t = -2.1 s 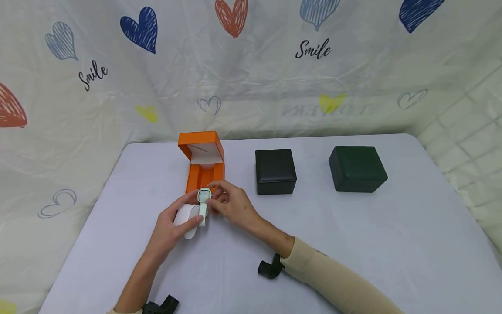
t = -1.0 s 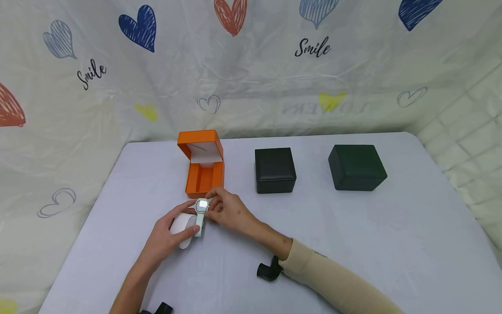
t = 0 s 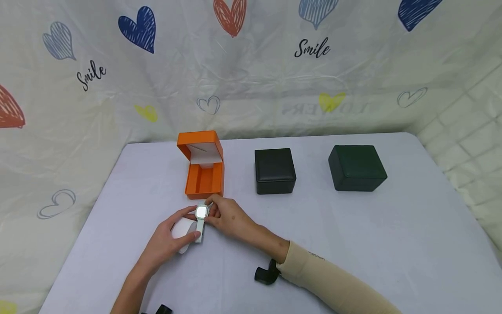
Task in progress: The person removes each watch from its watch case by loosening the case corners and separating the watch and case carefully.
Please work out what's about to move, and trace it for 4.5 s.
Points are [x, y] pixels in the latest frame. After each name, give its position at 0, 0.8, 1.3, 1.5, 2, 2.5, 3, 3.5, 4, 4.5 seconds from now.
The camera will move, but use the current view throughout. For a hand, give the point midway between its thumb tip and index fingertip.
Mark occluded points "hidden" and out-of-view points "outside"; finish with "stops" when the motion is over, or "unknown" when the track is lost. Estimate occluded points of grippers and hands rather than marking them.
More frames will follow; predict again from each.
plain white watch cushion: [184, 234] [183, 233] [183, 233] [182, 232] [179, 228] [180, 209] [185, 200] [189, 196] [190, 191] [195, 184]
left hand: [205, 220] [204, 219] [204, 220] [203, 220] [196, 213] [188, 189] [193, 182] [197, 179] [197, 179] [192, 180]
right hand: [210, 215] [210, 215] [210, 214] [210, 213] [214, 210] [205, 204] [202, 198] [204, 199] [206, 196] [209, 189]

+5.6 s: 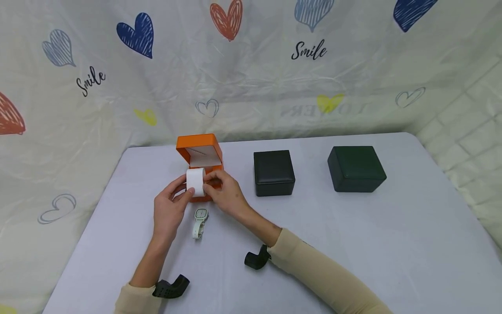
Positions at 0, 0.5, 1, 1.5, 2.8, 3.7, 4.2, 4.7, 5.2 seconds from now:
plain white watch cushion: [195, 182] [198, 179] [201, 179] [202, 180] [203, 180] stops
right hand: [210, 183] [212, 182] [214, 182] [214, 183] [215, 183] [216, 181] [216, 180] [218, 181] [222, 175]

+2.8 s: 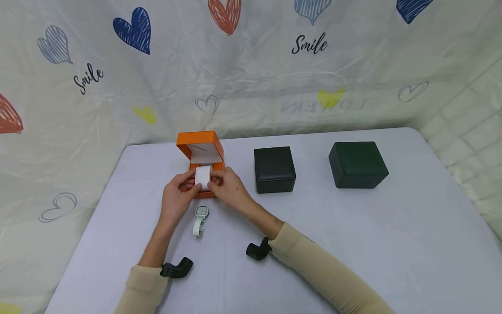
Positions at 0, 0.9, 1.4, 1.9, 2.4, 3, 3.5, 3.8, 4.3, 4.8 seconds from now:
left hand: [204, 177] [204, 177] [205, 178] [205, 179] [204, 175] [215, 169] [227, 171] [233, 173] [243, 176] [252, 178]
right hand: [215, 181] [216, 178] [216, 178] [218, 178] [222, 173] [233, 163] [249, 158] [259, 155] [274, 152] [282, 154]

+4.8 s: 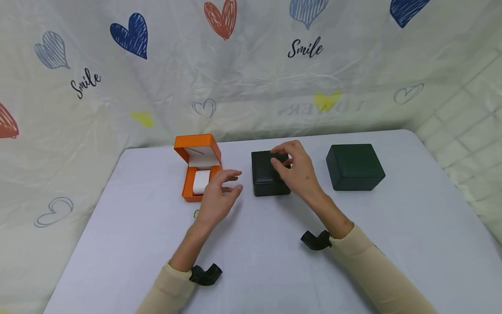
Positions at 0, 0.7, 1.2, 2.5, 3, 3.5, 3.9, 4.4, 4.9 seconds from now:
left hand: [249, 180] [256, 181] [259, 181] [264, 177] stops
right hand: [278, 157] [288, 159] [289, 162] [289, 172] [290, 171] [291, 168] [291, 166] [292, 162] [291, 156]

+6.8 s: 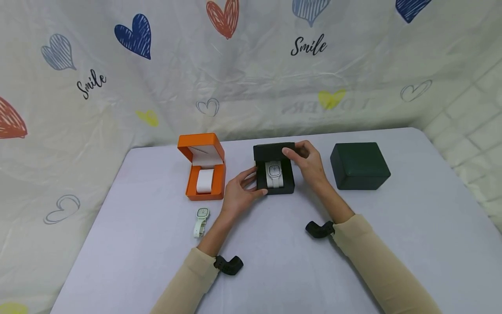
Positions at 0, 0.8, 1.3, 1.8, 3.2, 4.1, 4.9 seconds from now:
right hand: [295, 149] [294, 139] [293, 143] [295, 139] [295, 130] [298, 147] [283, 167]

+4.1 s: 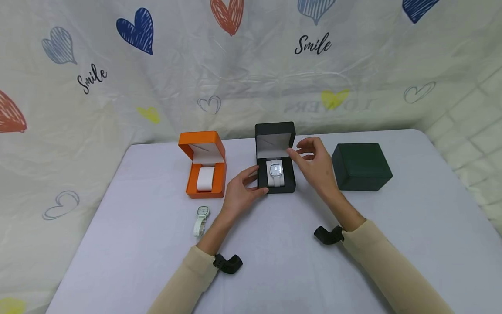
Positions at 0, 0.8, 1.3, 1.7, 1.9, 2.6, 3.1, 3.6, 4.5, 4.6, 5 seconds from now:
left hand: [270, 178] [270, 175] [270, 175] [270, 175] [270, 175] [270, 175] [270, 175] [270, 175] [267, 172] [268, 170] [271, 165]
right hand: [301, 147] [285, 167] [282, 169] [282, 170] [282, 169] [281, 169] [282, 165] [283, 162] stops

